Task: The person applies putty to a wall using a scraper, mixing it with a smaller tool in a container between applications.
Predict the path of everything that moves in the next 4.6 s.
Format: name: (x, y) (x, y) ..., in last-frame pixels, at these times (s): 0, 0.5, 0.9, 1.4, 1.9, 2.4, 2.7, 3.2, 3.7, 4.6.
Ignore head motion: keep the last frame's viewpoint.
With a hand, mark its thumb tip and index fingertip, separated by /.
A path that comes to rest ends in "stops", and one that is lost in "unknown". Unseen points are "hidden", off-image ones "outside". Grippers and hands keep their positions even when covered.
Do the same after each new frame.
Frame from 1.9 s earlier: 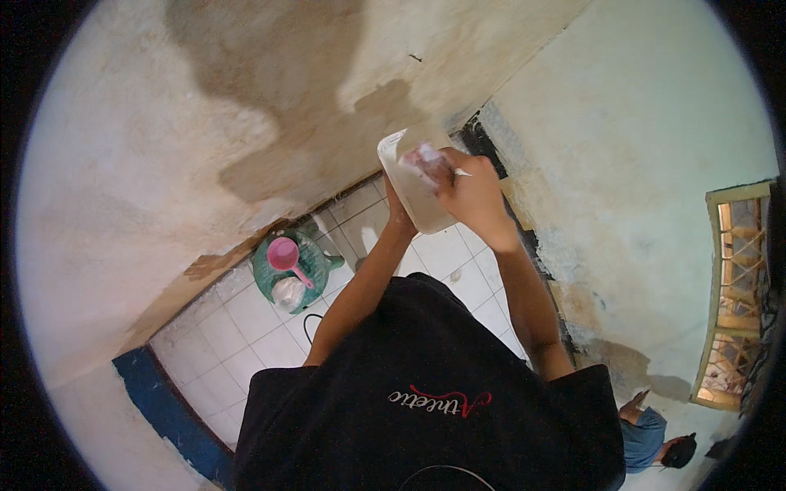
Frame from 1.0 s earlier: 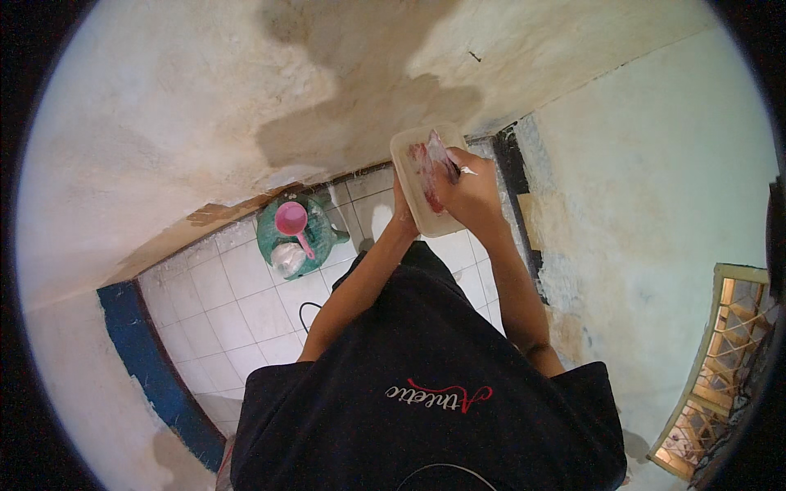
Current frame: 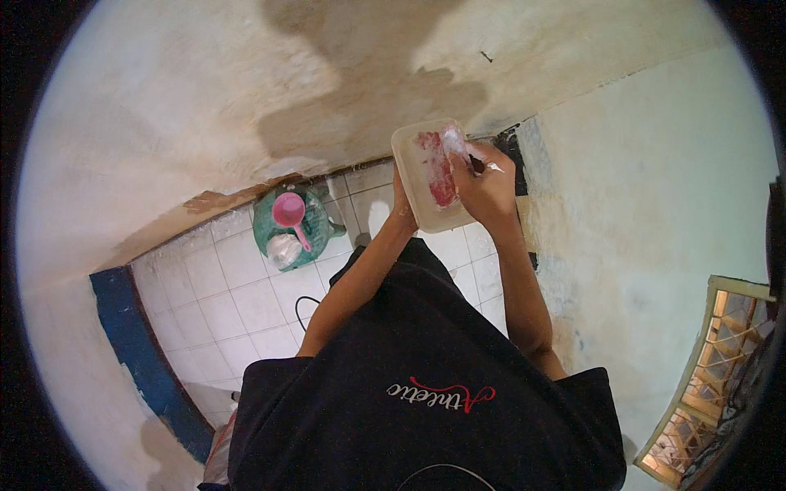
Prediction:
red putty-covered scraper: (446, 162) (432, 172) (432, 171) (437, 170) (434, 171) (441, 171) (427, 174) (436, 170) (425, 175) (444, 175)
right hand: (449, 158)/(451, 154) (444, 165)/(447, 161) (443, 163)/(449, 161) (446, 163)/(451, 156) (446, 160)/(448, 154) (444, 167)/(448, 160) (440, 172)/(441, 166) (433, 175)/(439, 166) (436, 174)/(441, 166) (449, 174)/(450, 162)

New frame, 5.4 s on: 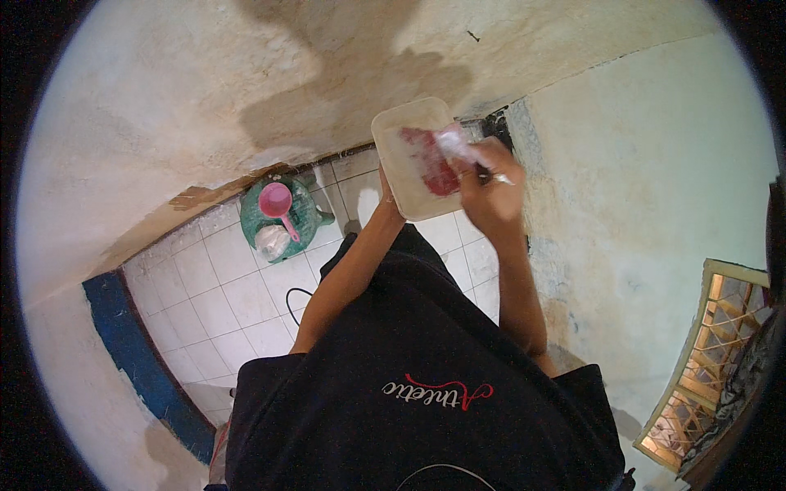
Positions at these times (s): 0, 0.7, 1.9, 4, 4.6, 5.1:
red putty-covered scraper: (441, 157) (451, 153) (422, 168) (432, 153) (433, 159) (432, 161)
left hand: (399, 149)/(423, 137) (382, 142)/(415, 127) (381, 152)/(415, 141) (378, 149)/(408, 126) (384, 154)/(411, 133) (397, 154)/(424, 140)
right hand: (458, 158)/(459, 153) (464, 155)/(468, 151) (424, 175)/(424, 160) (440, 154)/(444, 151) (437, 161)/(439, 158) (445, 165)/(447, 163)

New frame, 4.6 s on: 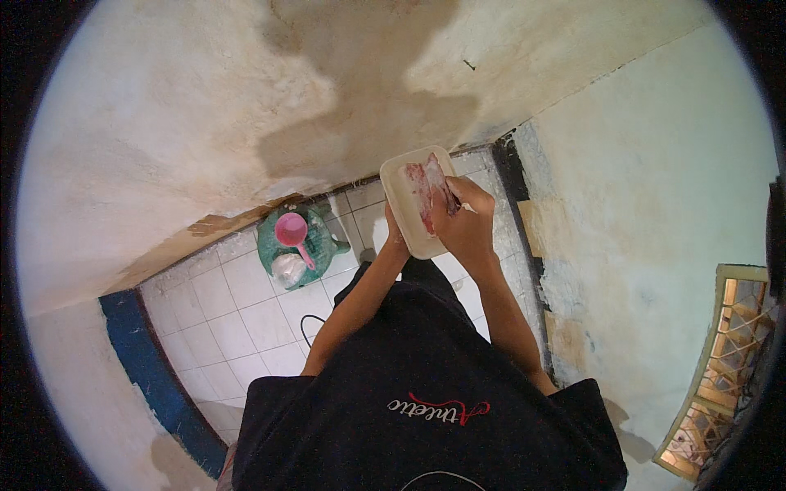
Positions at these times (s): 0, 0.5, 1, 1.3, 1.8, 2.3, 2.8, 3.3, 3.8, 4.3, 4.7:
white rectangular plastic putty container: (421, 201) (424, 203) (428, 199) (427, 201) (422, 203) (385, 207) (325, 193) (290, 235) (280, 284) (265, 291) (267, 299)
red putty-covered scraper: (429, 191) (429, 194) (433, 195) (439, 192) (431, 196) (419, 202) (354, 200) (289, 115) (295, 59) (309, 99) (264, 38)
left hand: (386, 188)/(410, 166) (399, 187)/(425, 171) (400, 182)/(424, 166) (398, 182)/(427, 167) (376, 181)/(420, 172) (342, 195)/(378, 177) (299, 193)/(320, 172) (261, 246)/(272, 218) (261, 297)/(264, 270) (252, 303)/(252, 278) (277, 290)/(251, 282)
right hand: (433, 194)/(435, 190) (441, 197)/(444, 194) (449, 187)/(453, 192) (448, 187)/(454, 195) (447, 192)/(447, 195) (439, 201)/(434, 194) (373, 206)/(361, 192) (298, 104)/(286, 100) (313, 43)/(295, 45) (319, 86)/(309, 86) (286, 12)/(265, 21)

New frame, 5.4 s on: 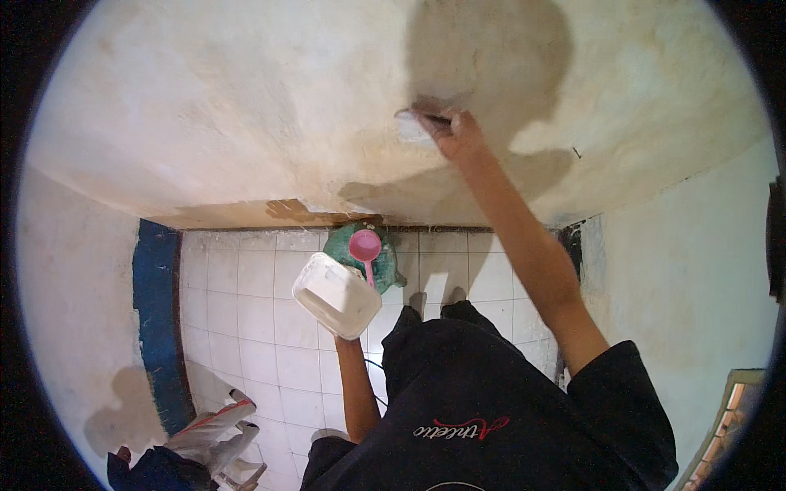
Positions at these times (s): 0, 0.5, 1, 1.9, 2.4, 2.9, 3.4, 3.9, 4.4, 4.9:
white rectangular plastic putty container: (336, 296) (341, 294) (330, 297) (344, 275) (327, 301) (321, 303) (310, 287) (321, 290) (304, 267) (296, 262)
red putty-covered scraper: (425, 117) (466, 136) (464, 108) (491, 93) (506, 31) (501, 179) (485, 163) (551, 226) (497, 175) (513, 169)
left hand: (319, 296)/(332, 273) (338, 292)/(326, 274) (329, 290)/(317, 275) (314, 294)/(323, 272) (307, 299)/(319, 277) (301, 302)/(316, 279) (290, 280)/(307, 265) (307, 284)/(318, 266) (300, 261)/(305, 243) (283, 254)/(298, 239)
right hand: (442, 112)/(429, 102) (479, 135)/(456, 127) (483, 105)/(470, 98) (466, 88)/(457, 91) (526, 32)/(505, 24) (508, 180)/(502, 173) (500, 159)/(494, 156) (556, 236)/(553, 226) (516, 178)/(511, 173) (525, 184)/(519, 178)

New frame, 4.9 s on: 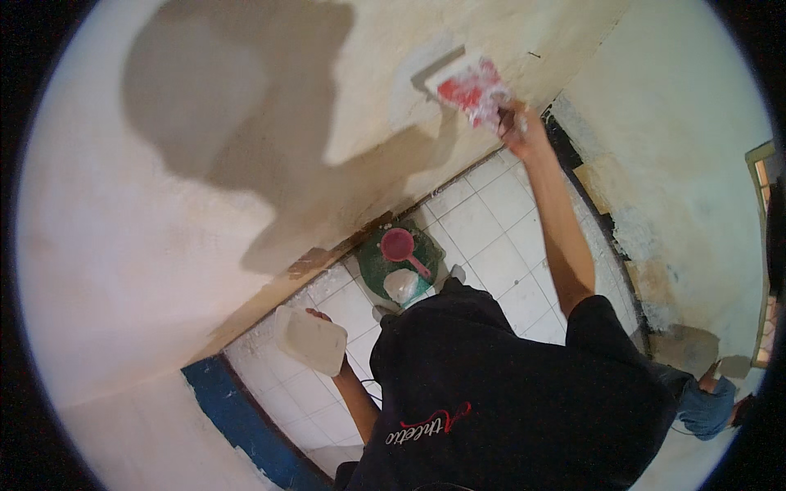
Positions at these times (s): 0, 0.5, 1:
white rectangular plastic putty container: (311, 340) (316, 327) (332, 303)
red putty-covered scraper: (473, 90) (429, 118) (413, 261)
left hand: (292, 340)/(297, 316) (297, 340)/(301, 316) (295, 312)/(308, 289)
right hand: (498, 98)/(487, 96) (448, 111)/(440, 111) (438, 256)/(432, 257)

